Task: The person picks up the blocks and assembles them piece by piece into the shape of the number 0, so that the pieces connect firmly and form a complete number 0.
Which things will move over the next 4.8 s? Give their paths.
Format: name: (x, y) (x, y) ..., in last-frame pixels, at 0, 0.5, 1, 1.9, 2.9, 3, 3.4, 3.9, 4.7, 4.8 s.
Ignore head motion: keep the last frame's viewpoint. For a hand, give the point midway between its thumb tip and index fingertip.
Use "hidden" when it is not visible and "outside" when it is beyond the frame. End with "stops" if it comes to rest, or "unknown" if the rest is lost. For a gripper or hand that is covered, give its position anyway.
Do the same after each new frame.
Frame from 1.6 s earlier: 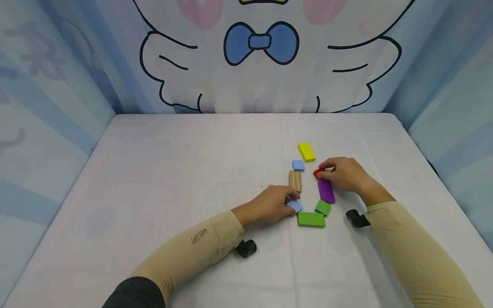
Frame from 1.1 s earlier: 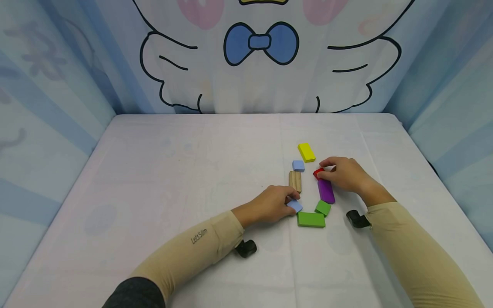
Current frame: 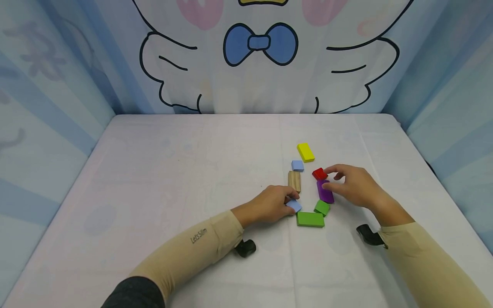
left hand: (298, 205) (298, 205) (298, 205) (299, 199) (294, 179) (294, 180) (294, 181) (292, 182) (288, 185) (288, 185)
right hand: (323, 179) (325, 191) (324, 196) stops

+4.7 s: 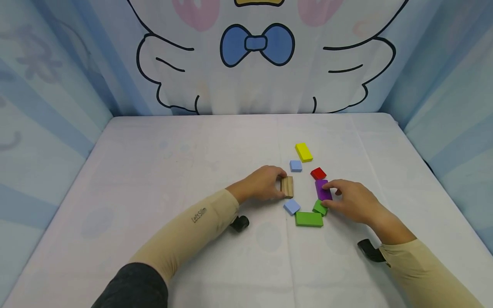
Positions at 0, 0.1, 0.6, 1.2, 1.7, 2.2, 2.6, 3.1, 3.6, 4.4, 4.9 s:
left hand: (286, 185) (286, 185) (286, 185) (287, 186) (287, 186) (288, 186) (288, 186) (290, 177) (292, 166) (296, 163) (295, 163)

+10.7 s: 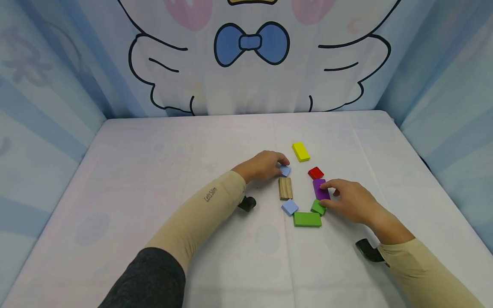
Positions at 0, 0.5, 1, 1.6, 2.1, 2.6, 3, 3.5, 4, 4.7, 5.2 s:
yellow rectangular block: (300, 151) (300, 151) (300, 151) (300, 151) (300, 151) (302, 153) (302, 155) (302, 156) (303, 156) (301, 161) (300, 164)
left hand: (286, 169) (287, 170) (290, 162) (300, 151) (302, 146) (304, 150) (299, 151) (300, 153) (302, 154) (300, 159) (299, 162)

